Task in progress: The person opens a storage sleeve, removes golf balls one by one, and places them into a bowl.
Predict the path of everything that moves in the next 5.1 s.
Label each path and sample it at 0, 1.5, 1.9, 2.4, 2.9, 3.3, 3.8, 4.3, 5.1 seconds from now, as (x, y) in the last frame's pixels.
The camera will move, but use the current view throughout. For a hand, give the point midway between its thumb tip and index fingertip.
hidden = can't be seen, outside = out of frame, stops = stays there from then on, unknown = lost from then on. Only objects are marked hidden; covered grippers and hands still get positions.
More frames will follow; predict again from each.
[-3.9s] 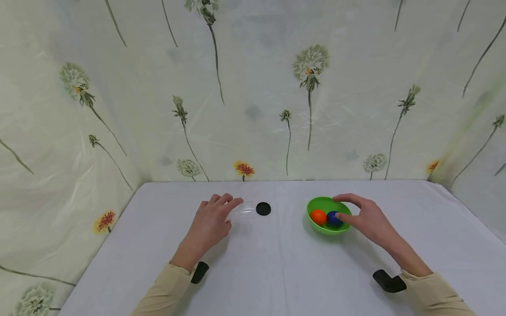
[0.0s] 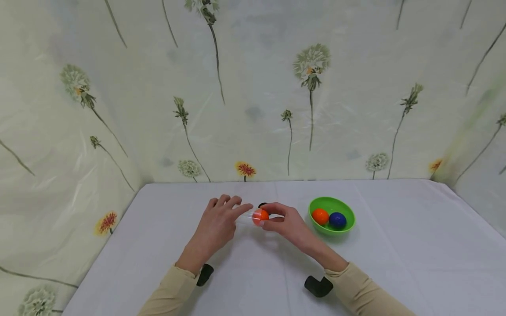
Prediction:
orange golf ball: (260, 217) (291, 205) (303, 202) (321, 201) (331, 201) (333, 203) (333, 204) (328, 209) (328, 209)
clear plastic storage sleeve: (240, 215) (236, 211) (234, 209) (233, 210) (233, 211) (233, 212) (234, 213) (235, 212) (229, 206)
left hand: (253, 212) (246, 210) (245, 210) (245, 210) (244, 210) (244, 210) (245, 211) (245, 210) (243, 203)
right hand: (270, 214) (298, 202) (310, 200) (326, 198) (336, 198) (338, 199) (337, 201) (337, 200) (326, 201)

